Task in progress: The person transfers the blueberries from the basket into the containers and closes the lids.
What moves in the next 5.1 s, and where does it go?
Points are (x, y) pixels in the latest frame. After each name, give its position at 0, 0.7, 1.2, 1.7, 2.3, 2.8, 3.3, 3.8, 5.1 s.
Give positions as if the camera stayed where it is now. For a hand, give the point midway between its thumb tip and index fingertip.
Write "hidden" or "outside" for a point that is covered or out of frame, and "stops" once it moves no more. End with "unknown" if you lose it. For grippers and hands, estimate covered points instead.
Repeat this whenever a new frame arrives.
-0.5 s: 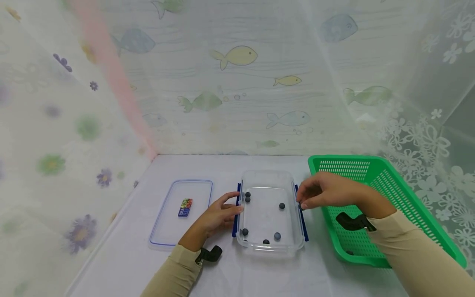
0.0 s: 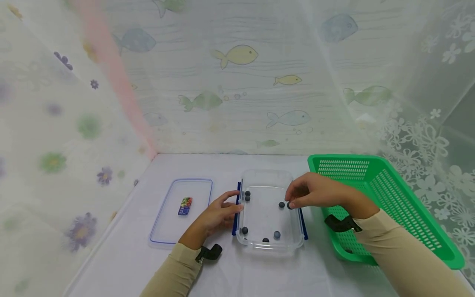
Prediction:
blueberry: (289, 205) (282, 204) (264, 211) stops
right hand: (287, 205) (279, 204) (277, 204) (288, 205) (315, 203) (333, 211) (338, 234) (338, 241) (350, 244)

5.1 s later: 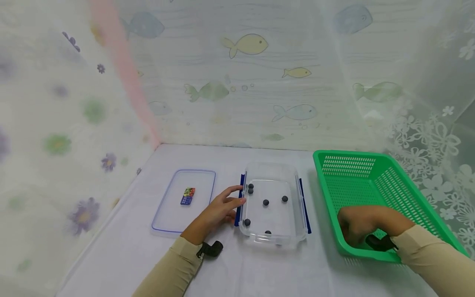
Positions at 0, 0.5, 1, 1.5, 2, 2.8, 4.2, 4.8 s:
blueberry: hidden (351, 242) (345, 225) (344, 211) (328, 200) (311, 196) (286, 223) (286, 223)
right hand: (353, 240) (345, 239) (340, 222) (339, 207) (325, 196) (306, 192) (295, 195) (299, 197)

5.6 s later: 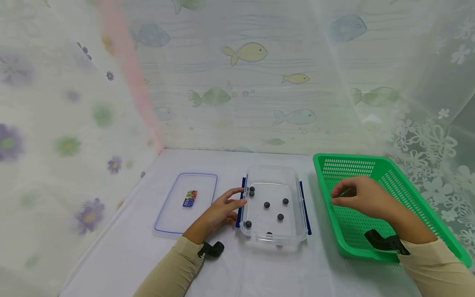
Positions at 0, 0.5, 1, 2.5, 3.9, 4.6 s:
right hand: (329, 201) (337, 213) (341, 229) (354, 238) (347, 239) (336, 211)

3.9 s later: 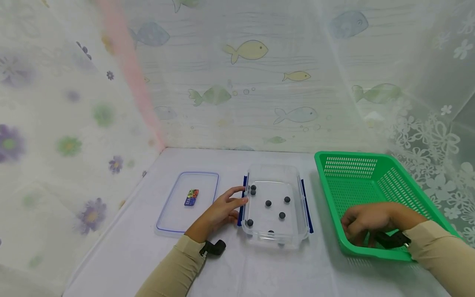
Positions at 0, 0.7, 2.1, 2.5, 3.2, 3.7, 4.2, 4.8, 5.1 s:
blueberry: hidden (339, 212) (300, 182) (293, 185) (294, 185) (287, 219) stops
left hand: (245, 193) (245, 193) (244, 193) (244, 194) (244, 193) (245, 193) (235, 187) (204, 182) (192, 182)
right hand: (349, 237) (338, 210) (298, 183) (292, 187) (292, 187) (291, 187) (283, 190) (252, 186) (233, 187)

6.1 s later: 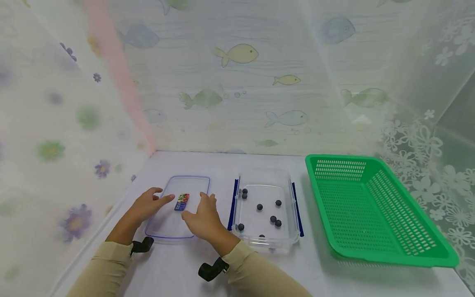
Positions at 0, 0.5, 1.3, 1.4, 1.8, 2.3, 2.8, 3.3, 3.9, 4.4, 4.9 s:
clear lid with blue rim: (180, 207) (179, 206) (181, 197) (183, 195) (215, 188) (249, 190) (262, 197) stops
left hand: (165, 193) (166, 194) (163, 188) (164, 186) (189, 182) (221, 182) (233, 187) (237, 189) (236, 186) (237, 189) (235, 184)
right hand: (190, 201) (191, 205) (194, 196) (195, 193) (231, 182) (267, 184) (284, 186) (289, 188) (290, 185) (288, 188) (286, 183)

